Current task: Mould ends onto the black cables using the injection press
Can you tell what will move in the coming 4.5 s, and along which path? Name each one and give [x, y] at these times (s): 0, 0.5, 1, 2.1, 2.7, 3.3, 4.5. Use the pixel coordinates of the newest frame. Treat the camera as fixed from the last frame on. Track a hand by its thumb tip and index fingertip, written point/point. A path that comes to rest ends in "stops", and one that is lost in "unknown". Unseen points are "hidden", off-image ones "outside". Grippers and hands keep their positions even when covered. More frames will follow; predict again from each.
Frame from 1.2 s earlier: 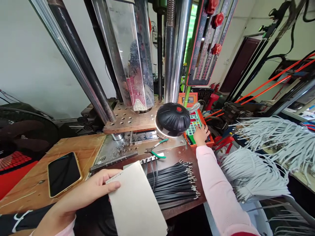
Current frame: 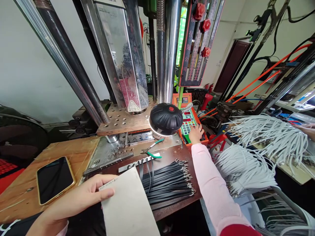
white cardboard sheet: [128, 205] [127, 205] [128, 206] [129, 207] [134, 227] outside [75, 164]
left hand: [116, 190]/[126, 186] [116, 191]/[128, 184] [116, 191]/[128, 184] [117, 192]/[127, 187] [117, 203]/[125, 194] [96, 225]/[112, 206] [49, 166]/[55, 168]
right hand: [193, 130]/[191, 125] [193, 130]/[191, 126] [193, 130]/[191, 125] [189, 128]/[187, 123] [196, 132]/[193, 126] [190, 128]/[187, 124] [154, 151]/[158, 153]

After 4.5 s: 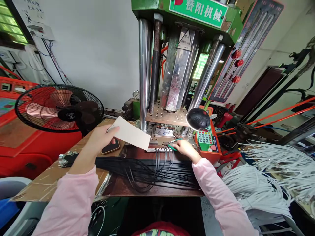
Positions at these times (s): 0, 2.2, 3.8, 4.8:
white cardboard sheet: [130, 133] [133, 127] hidden [135, 129]
green-handled cutters: [172, 146] [168, 131] [179, 135] [180, 144]
right hand: [174, 145]/[176, 148] [167, 131]/[171, 130] [181, 138]/[185, 140] [181, 146]/[185, 148]

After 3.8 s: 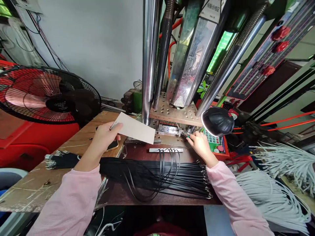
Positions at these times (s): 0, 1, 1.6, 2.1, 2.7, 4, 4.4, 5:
white cardboard sheet: hidden [137, 129] [128, 128] [128, 134] [129, 143] stops
green-handled cutters: [186, 135] [186, 145] [198, 152] [195, 152] [197, 152] [195, 154] [195, 155] [188, 146]
dark metal mould bar: [143, 142] [143, 142] [143, 142] [143, 142] [148, 141] [179, 144] [178, 143] [167, 138]
right hand: [188, 138]/[191, 140] [188, 147]/[191, 149] [198, 153]/[200, 155] [194, 154]/[197, 155] [197, 154]/[199, 157] [195, 155]/[197, 159] [196, 157]/[197, 159] [188, 147]/[191, 149]

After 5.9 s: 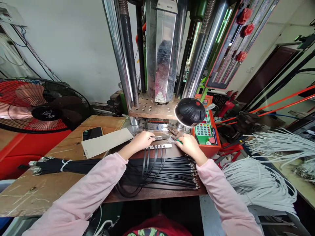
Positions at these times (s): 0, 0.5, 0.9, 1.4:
green-handled cutters: [178, 140] [184, 139] [181, 145] [188, 148]
right hand: [178, 141]/[181, 143] [182, 140]/[185, 144] [180, 146]/[183, 148] [187, 149]/[191, 152]

